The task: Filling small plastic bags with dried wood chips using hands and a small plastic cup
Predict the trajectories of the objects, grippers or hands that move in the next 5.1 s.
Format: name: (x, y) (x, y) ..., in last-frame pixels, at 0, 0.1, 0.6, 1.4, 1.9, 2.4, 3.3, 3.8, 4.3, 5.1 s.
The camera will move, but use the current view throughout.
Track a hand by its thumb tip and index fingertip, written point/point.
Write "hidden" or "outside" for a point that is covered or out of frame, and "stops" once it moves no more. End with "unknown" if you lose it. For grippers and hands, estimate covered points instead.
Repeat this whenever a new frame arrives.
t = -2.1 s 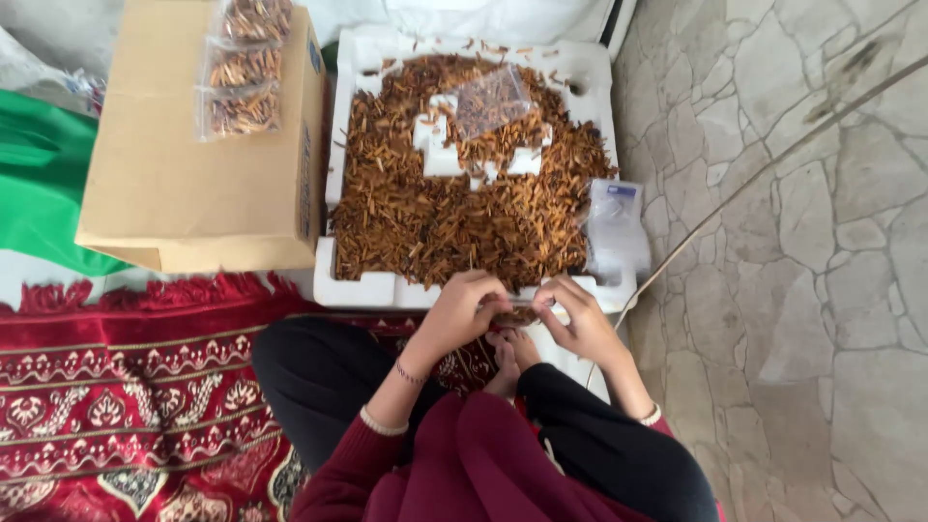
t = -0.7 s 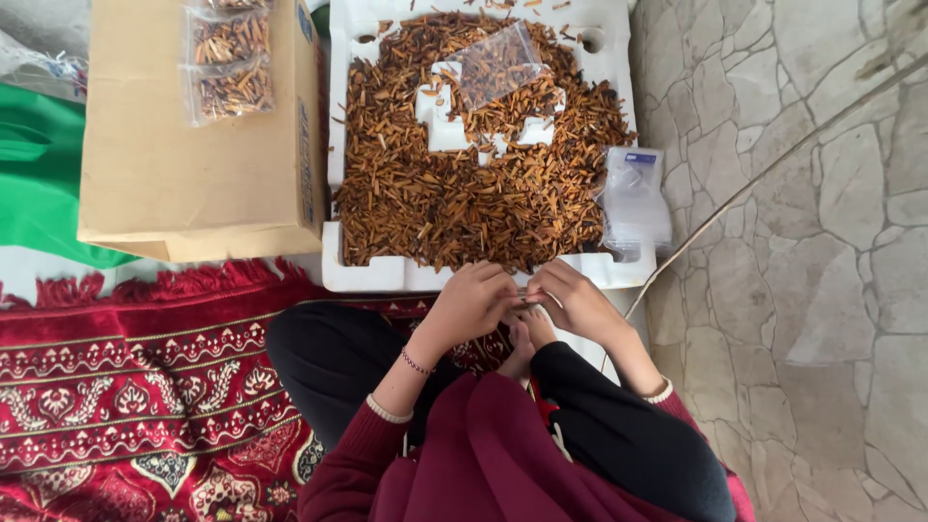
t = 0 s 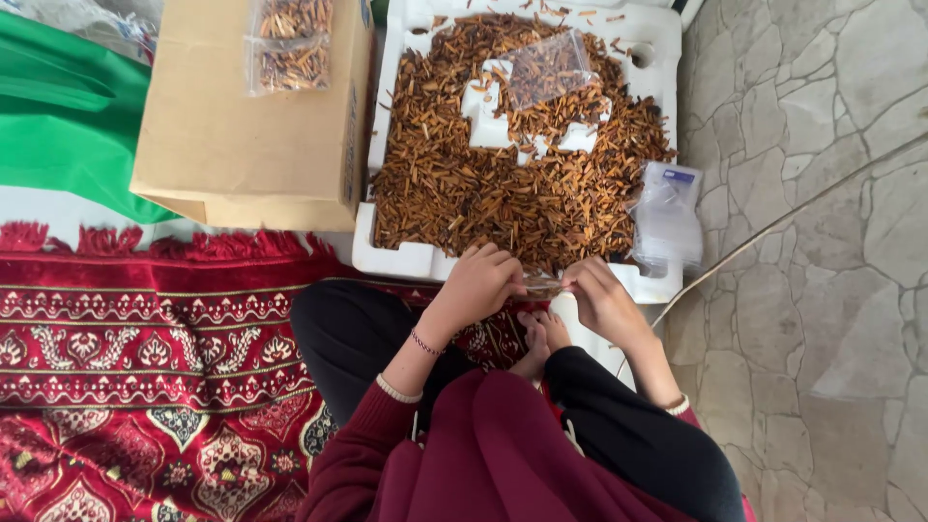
clear zip bag filled with wood chips: (539, 287) (542, 284) (532, 282) (462, 186) (293, 120) (297, 123) (270, 115) (290, 115) stops
left hand: (526, 290)/(512, 283) (528, 289)/(513, 284) (533, 306)/(525, 293) (489, 225)/(481, 216) (307, 107)/(334, 105) (305, 114)/(291, 147) (322, 115)/(282, 91) (494, 247)/(495, 242) (479, 232)/(473, 225) (514, 279)/(522, 279)
right hand: (567, 277)/(565, 291) (567, 276)/(563, 287) (583, 264)/(579, 266) (586, 262)/(585, 244) (575, 262)/(579, 248) (564, 270)/(570, 253) (533, 271)/(533, 255) (600, 240)/(606, 236) (633, 259)/(649, 236) (578, 279)/(570, 293)

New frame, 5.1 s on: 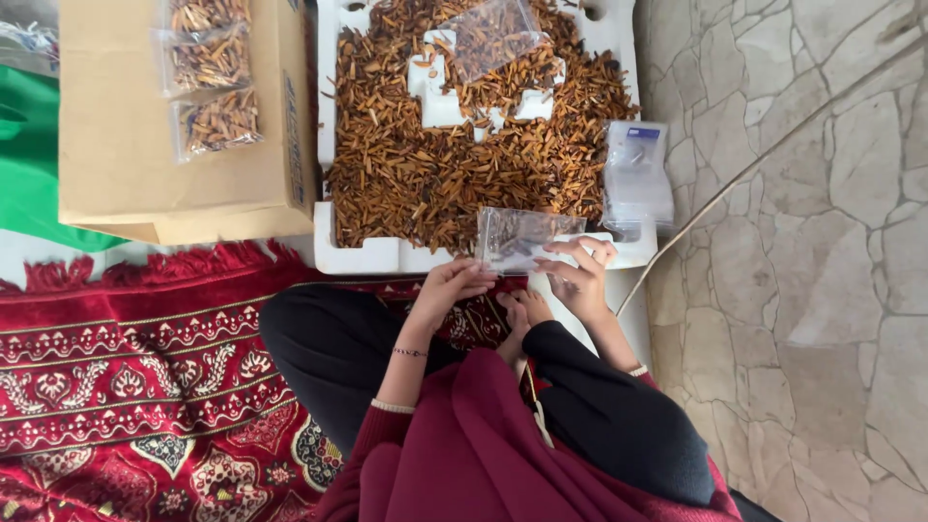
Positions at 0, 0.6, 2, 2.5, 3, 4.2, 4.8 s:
small clear zip bag: (525, 239) (572, 176) hidden hidden hidden hidden hidden
small clear zip bag: (493, 35) (493, 35) (495, 29) (475, 189) (459, 227) (469, 238) (461, 225)
left hand: (479, 267)/(489, 265) (463, 249)/(462, 241) (393, 205)/(377, 191) (476, 216)/(477, 240) (468, 254)/(471, 260) (472, 257)/(464, 251) (502, 270)/(508, 214)
right hand: (544, 259)/(538, 273) (514, 314)/(509, 302) (534, 58)/(539, 62) (497, 225)/(496, 241) (463, 265)/(471, 263) (492, 248)/(488, 258) (491, 250)/(486, 255)

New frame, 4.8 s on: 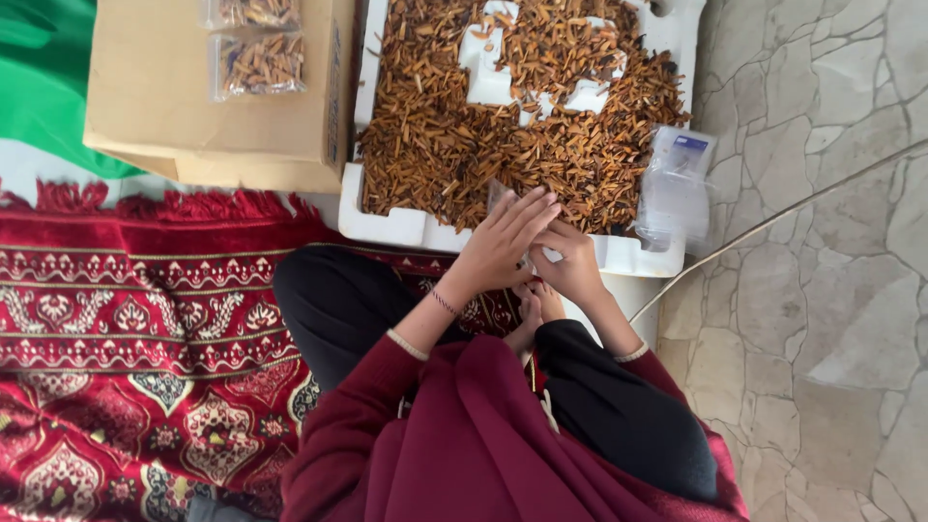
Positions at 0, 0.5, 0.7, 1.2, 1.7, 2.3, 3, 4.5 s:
small clear zip bag: (506, 210) (508, 211) (392, 172) (411, 165) (411, 165) (411, 157) stops
left hand: (538, 263)/(559, 207) (520, 219)/(511, 191) (432, 168)/(372, 143) (436, 171)/(375, 160) (433, 168)/(377, 159) (426, 165)/(383, 154) (429, 162)/(387, 153) (432, 163)/(395, 153)
right hand: (531, 240)/(525, 245) (555, 207)/(547, 203) (555, 183)/(555, 175) (562, 153)/(551, 149) (488, 168)/(488, 164) (419, 131)/(410, 109) (420, 107)/(412, 91) (480, 113)/(453, 107)

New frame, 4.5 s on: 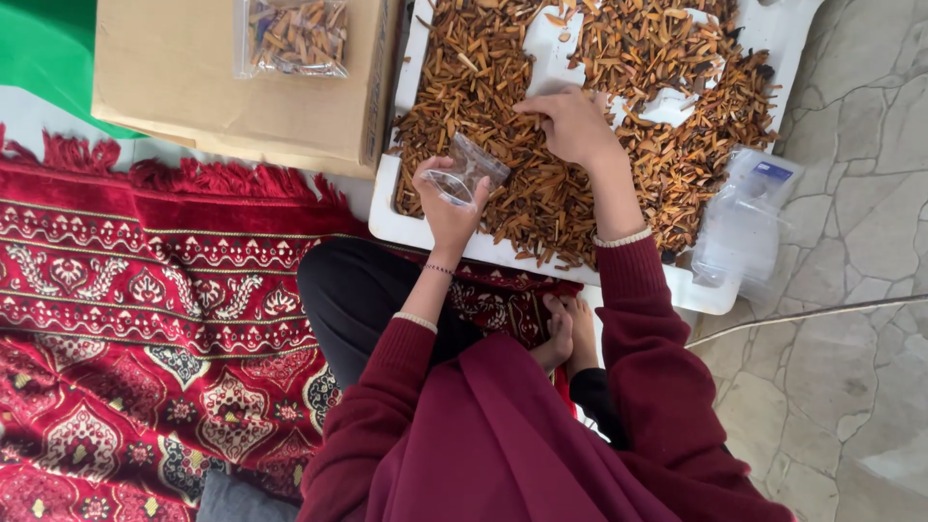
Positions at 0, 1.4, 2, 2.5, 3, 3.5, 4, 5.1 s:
handful of dried wood chips: hidden (569, 134) (573, 176) (697, 197) hidden hidden hidden hidden
right hand: (544, 122)/(514, 110) (593, 115)/(567, 118) (594, 146)/(589, 143) (733, 164)/(719, 167) (665, 138)/(651, 141) (681, 217)/(688, 228) (546, 229)/(560, 220) (535, 211)/(524, 210)

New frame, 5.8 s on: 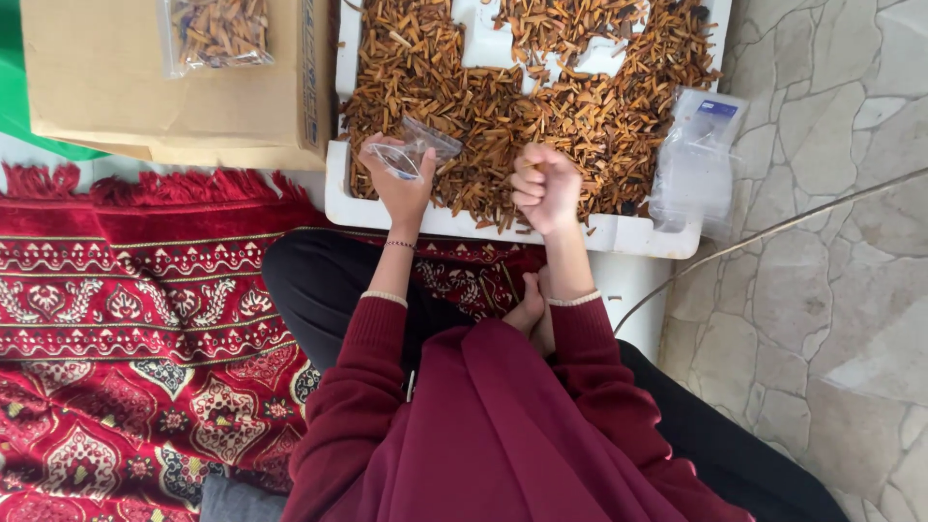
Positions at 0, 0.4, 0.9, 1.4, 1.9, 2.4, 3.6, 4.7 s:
small clear zip bag: (416, 148) (415, 148) (415, 151) (412, 149) (412, 148) (412, 148) (452, 174) (492, 176)
handful of dried wood chips: hidden hidden hidden hidden (528, 127) (537, 146) (562, 151) (557, 165)
left hand: (432, 150)/(378, 136) (432, 147)/(380, 136) (434, 151)/(381, 137) (435, 151)/(381, 137) (436, 151)/(384, 137) (436, 150)/(383, 136) (475, 172)/(439, 142) (517, 193)/(473, 143)
right hand: (538, 146)/(539, 159) (593, 159)/(594, 188) (497, 160)/(496, 137) (492, 164)/(495, 150) (525, 101)/(522, 131) (551, 115)/(524, 118) (567, 129)/(548, 124) (532, 152)/(537, 158)

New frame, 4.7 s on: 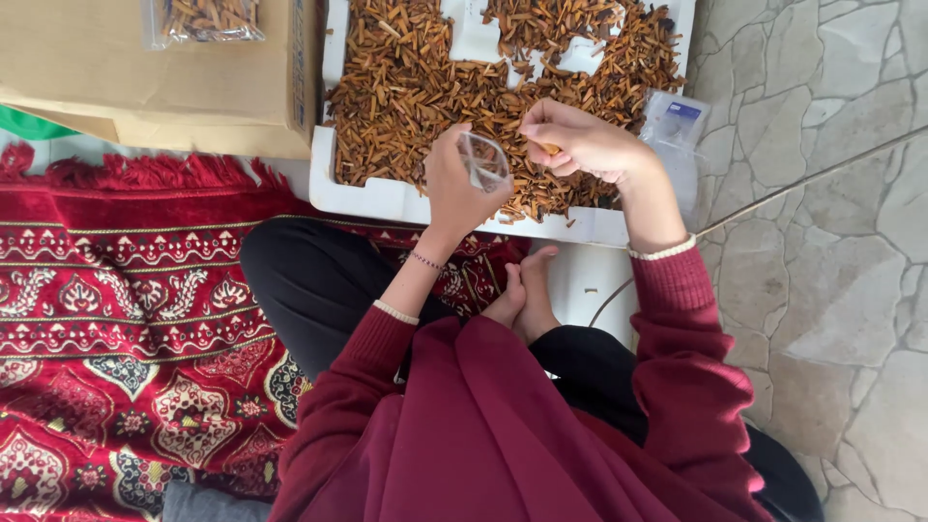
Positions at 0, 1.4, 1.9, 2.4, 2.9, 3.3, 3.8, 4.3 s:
small clear zip bag: (484, 160) (536, 152) (485, 123) (490, 159) (455, 175) (419, 164) (428, 152) (419, 172)
handful of dried wood chips: (550, 146) (540, 125) hidden hidden hidden hidden hidden hidden
left hand: (508, 177)/(467, 127) (558, 169)/(517, 140) (507, 142)/(468, 101) (513, 179)/(469, 130) (489, 182)/(441, 149) (455, 161)/(403, 133) (449, 168)/(396, 122) (454, 175)/(408, 142)
right hand: (525, 134)/(531, 139) (530, 153)/(527, 137) (590, 119)/(586, 110) (504, 183)/(516, 168) (515, 163)/(525, 165) (529, 124)/(535, 126) (555, 111)/(544, 105) (541, 104)/(534, 92)

